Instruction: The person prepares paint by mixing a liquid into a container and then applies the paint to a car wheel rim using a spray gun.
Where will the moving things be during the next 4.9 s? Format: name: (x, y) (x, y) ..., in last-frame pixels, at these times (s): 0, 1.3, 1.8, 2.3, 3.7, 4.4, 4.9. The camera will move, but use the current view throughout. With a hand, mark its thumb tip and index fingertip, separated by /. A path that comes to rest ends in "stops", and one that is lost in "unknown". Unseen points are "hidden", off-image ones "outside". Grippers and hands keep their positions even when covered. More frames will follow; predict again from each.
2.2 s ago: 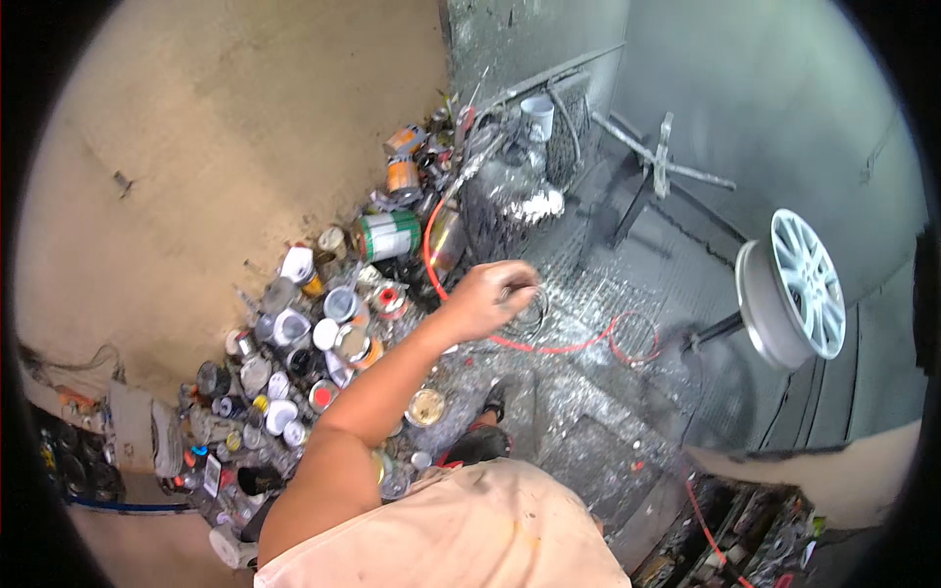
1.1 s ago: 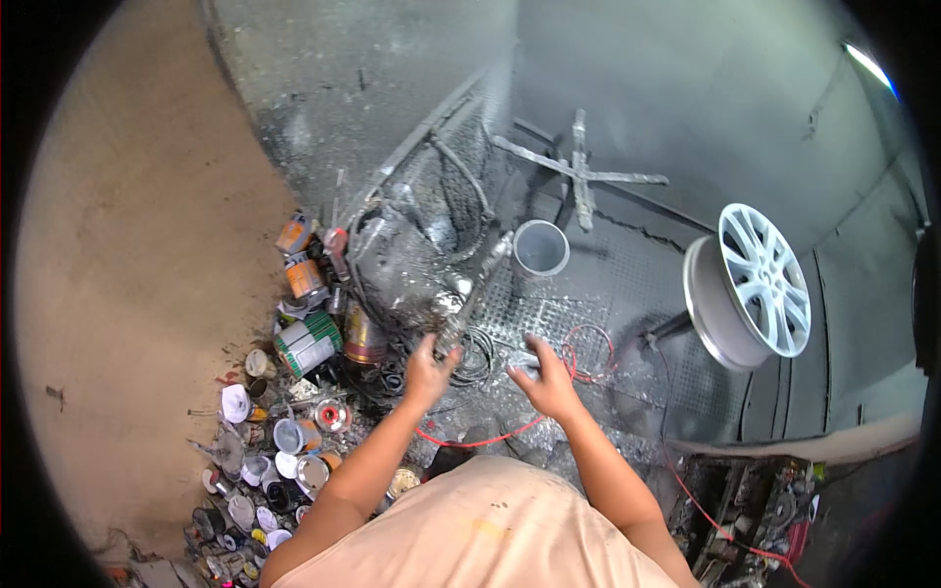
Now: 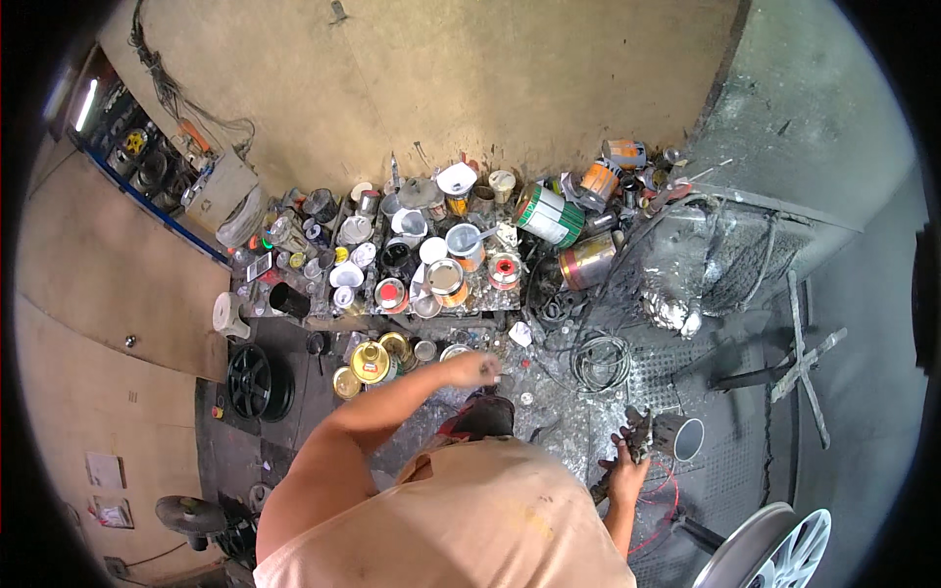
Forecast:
paint spray gun with metal cup: (651, 435) (563, 346) (562, 353) (562, 346) (567, 368) (588, 403) (597, 386)
plastic tub of silver paint: (465, 243) (465, 243) (465, 243) (465, 243) (464, 241) (475, 246) (506, 246)
flat stirring stick: (484, 235) (453, 219) (449, 212) (453, 209) (441, 216) (455, 217) (464, 197)
left hand: (495, 381)/(498, 370) (461, 243)/(465, 240) (457, 237)/(461, 236) (463, 234)/(469, 233) (469, 271)/(459, 227) (470, 277)/(470, 229) (500, 289)/(491, 217)
right hand: (624, 442)/(632, 430) (557, 408)/(563, 401) (554, 410)/(560, 407) (551, 406)/(559, 403) (554, 422)/(560, 426) (567, 450)/(572, 447) (569, 429)/(585, 414)

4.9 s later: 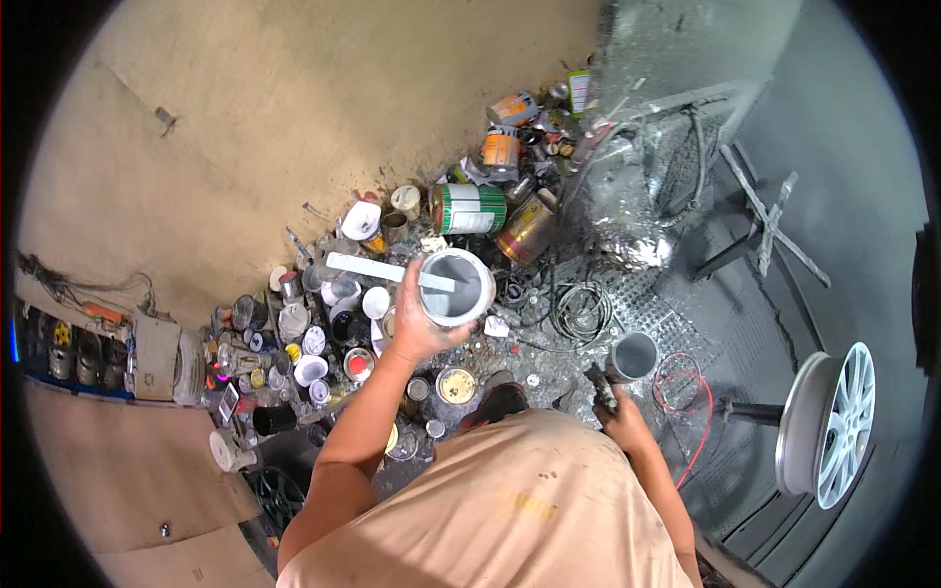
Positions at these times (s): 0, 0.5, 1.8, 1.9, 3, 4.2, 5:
paint spray gun with metal cup: (613, 376) (597, 367) (560, 366) (560, 368) (590, 404) (584, 401) (597, 425)
plastic tub of silver paint: (454, 287) (593, 324) (535, 317) (526, 318) (409, 280) (401, 281) (401, 281)
flat stirring stick: (388, 270) (614, 288) (510, 276) (501, 278) (378, 262) stops
small can with red spout: (453, 283) (453, 283) (453, 283) (453, 283) (453, 283) (576, 357) (648, 437)
left hand: (466, 323)/(421, 256) (575, 364)/(629, 295) (524, 354)/(539, 283) (516, 354)/(526, 286) (417, 299)/(394, 267) (548, 379)/(596, 337) (621, 445)/(671, 442)
right hand: (597, 408)/(603, 386) (592, 404)/(599, 383) (557, 406)/(558, 378) (553, 406)/(554, 377) (564, 425)/(569, 421) (562, 434)/(574, 424) (571, 461)/(578, 448)

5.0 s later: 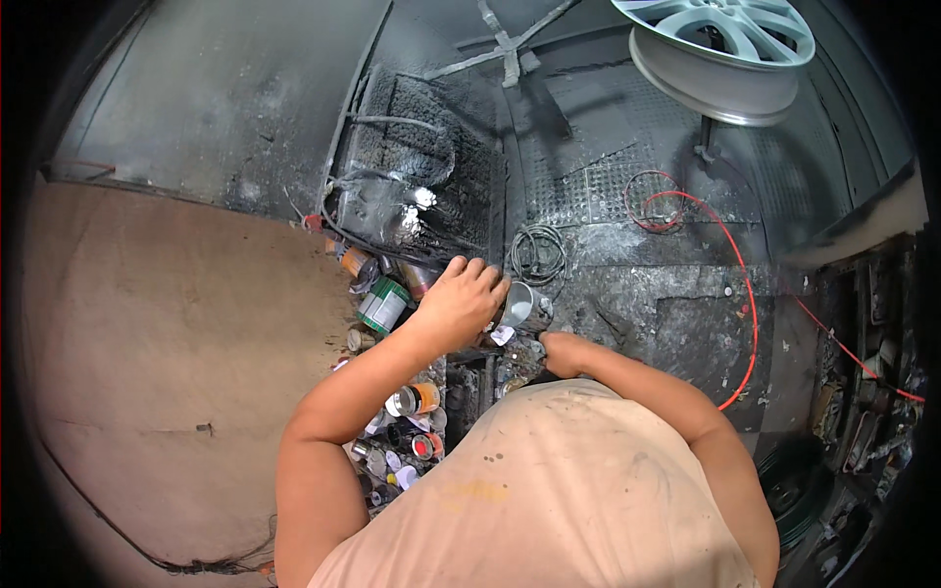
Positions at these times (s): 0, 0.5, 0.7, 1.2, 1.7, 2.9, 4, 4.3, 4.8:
paint spray gun with metal cup: (529, 320) (524, 313) (512, 316) (481, 331) (462, 339) (502, 314) stops
small can with red spout: (482, 298) (487, 287) (470, 293) (422, 310) (400, 323) (383, 339) hidden hidden hidden
left hand: (475, 324)/(506, 277) (481, 314)/(508, 268) (465, 315)/(489, 276) (426, 327)/(438, 291) (407, 337)/(416, 305) (377, 338)/(384, 329) (509, 332)/(518, 337) (499, 332)/(506, 343) (500, 334)/(509, 345)
right hand: (542, 362)/(546, 347) (538, 353)/(537, 340) (530, 355)/(530, 342) (496, 366)/(496, 352) (474, 373)/(476, 356) (508, 351)/(512, 335) (515, 338)/(522, 335) (514, 342)/(521, 337) (489, 349)/(498, 343)

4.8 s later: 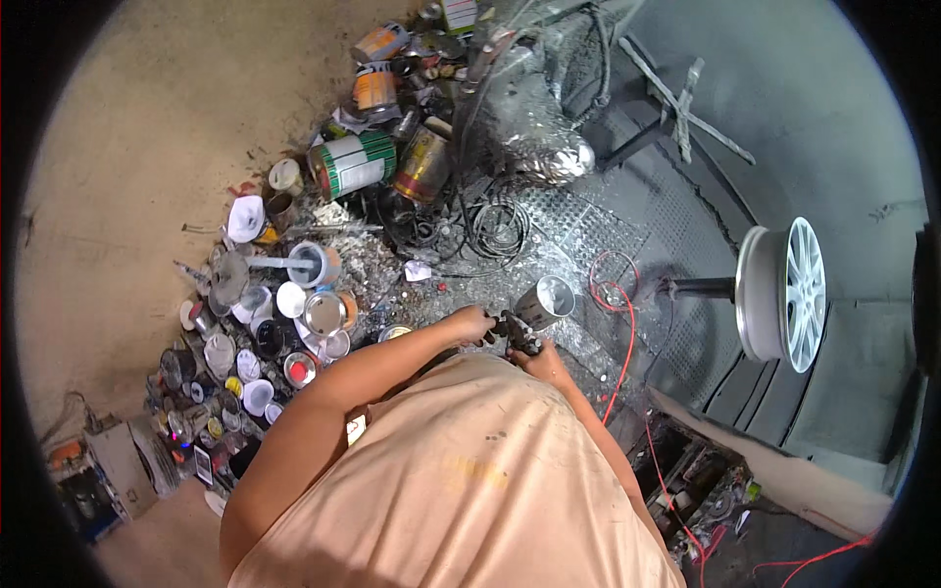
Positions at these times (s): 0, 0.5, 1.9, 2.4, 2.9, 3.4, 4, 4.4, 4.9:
paint spray gun with metal cup: (528, 322) (559, 315) (757, 366) (819, 344) (848, 371) (837, 398) (836, 420) (841, 394) (837, 413)
left hand: (495, 324)/(489, 336) (513, 322)/(515, 311) (678, 344)/(679, 344) (780, 267)/(781, 267) (710, 273)/(710, 275) (709, 298)/(708, 306) (710, 292)/(708, 300) (710, 281)/(709, 289) (716, 248)/(711, 252)
right hand: (508, 351)/(513, 348) (536, 342)/(539, 338) (743, 381)/(738, 367) (811, 348)/(807, 336) (840, 367)/(837, 367) (831, 394)/(828, 392) (827, 415)/(826, 414) (833, 393)/(832, 390) (828, 406)/(829, 406)

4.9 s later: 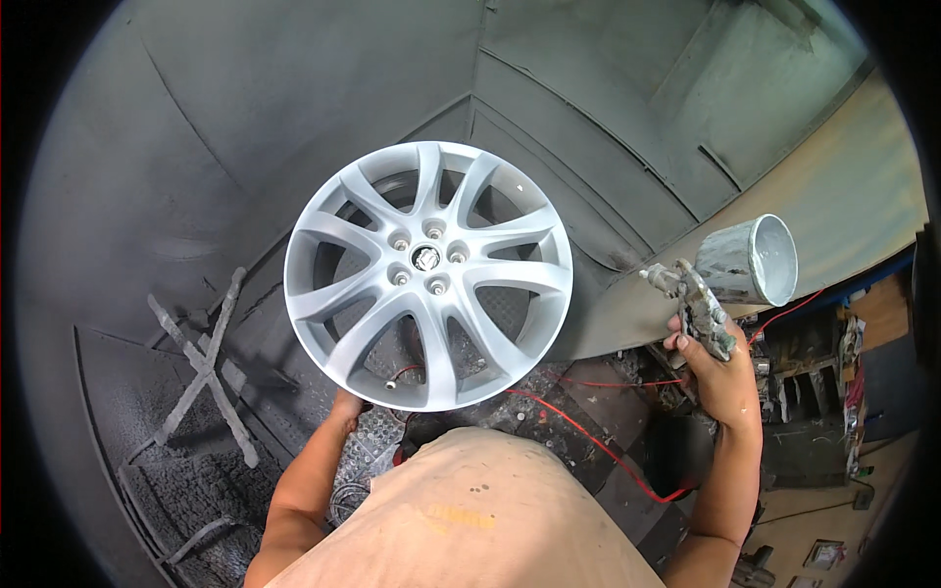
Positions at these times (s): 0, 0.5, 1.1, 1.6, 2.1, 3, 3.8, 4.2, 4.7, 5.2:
paint spray gun with metal cup: (710, 293) (696, 300) (690, 307) (711, 324) (704, 315) (596, 399) (515, 449) (468, 507) (370, 573) (347, 559)
left hand: (363, 376)/(371, 377) (365, 374)/(379, 375) (396, 381)/(409, 383) (360, 360)/(375, 361) (357, 364)/(373, 365) (562, 384)/(560, 391) (500, 460)/(505, 465) (459, 513)/(468, 510) (396, 575)/(394, 568) (464, 549)/(463, 544)
right hand: (682, 339)/(683, 305) (677, 353)/(671, 332) (667, 361)/(661, 325) (687, 366)/(688, 342) (682, 359)/(682, 341) (580, 427)/(576, 413) (527, 484)/(519, 461) (487, 532)/(477, 516) outside/(395, 582) outside/(380, 580)

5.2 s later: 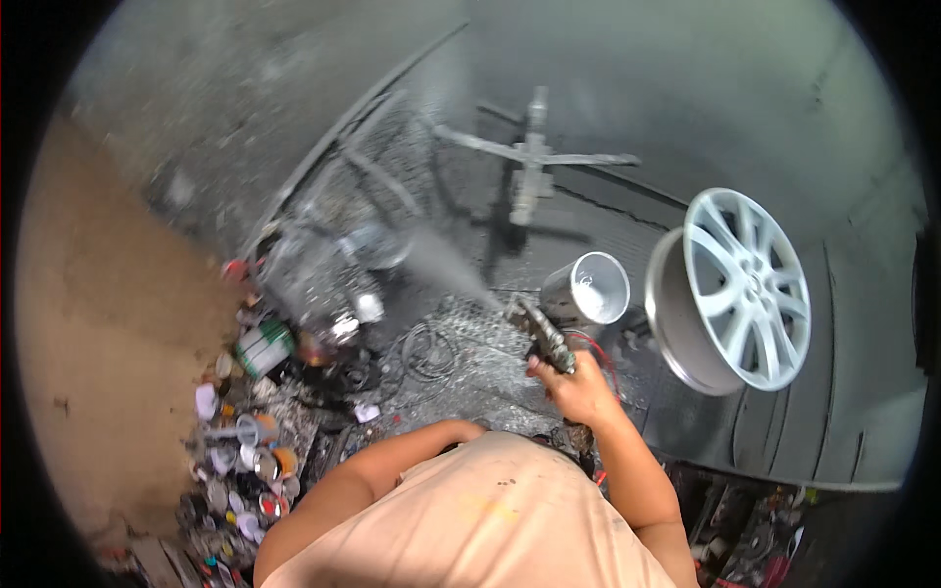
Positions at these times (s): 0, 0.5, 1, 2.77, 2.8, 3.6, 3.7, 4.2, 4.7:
paint spray gun with metal cup: (556, 318) (781, 411) (835, 424) (829, 418) (827, 417) (818, 420) (819, 422) (806, 390) (796, 402)
silver car wheel rim: (735, 290) (735, 290) (735, 290) (709, 283) (708, 283) (715, 281) (713, 281) (706, 273) (701, 268)
left hand: (492, 448)/(489, 447) (594, 404)/(590, 404) (642, 364)/(641, 371) (615, 254)/(613, 263) (615, 249)/(614, 259) (619, 291)/(616, 302) (621, 279)/(617, 290) (617, 257)/(620, 267) (606, 289)/(607, 301)
right hand: (531, 368)/(532, 360) (757, 436)/(765, 405) (813, 429)/(813, 422) (802, 420)/(810, 414) (801, 420)/(809, 414) (796, 423)/(804, 418) (796, 426)/(808, 420) (783, 390)/(786, 391) (770, 401)/(782, 398)

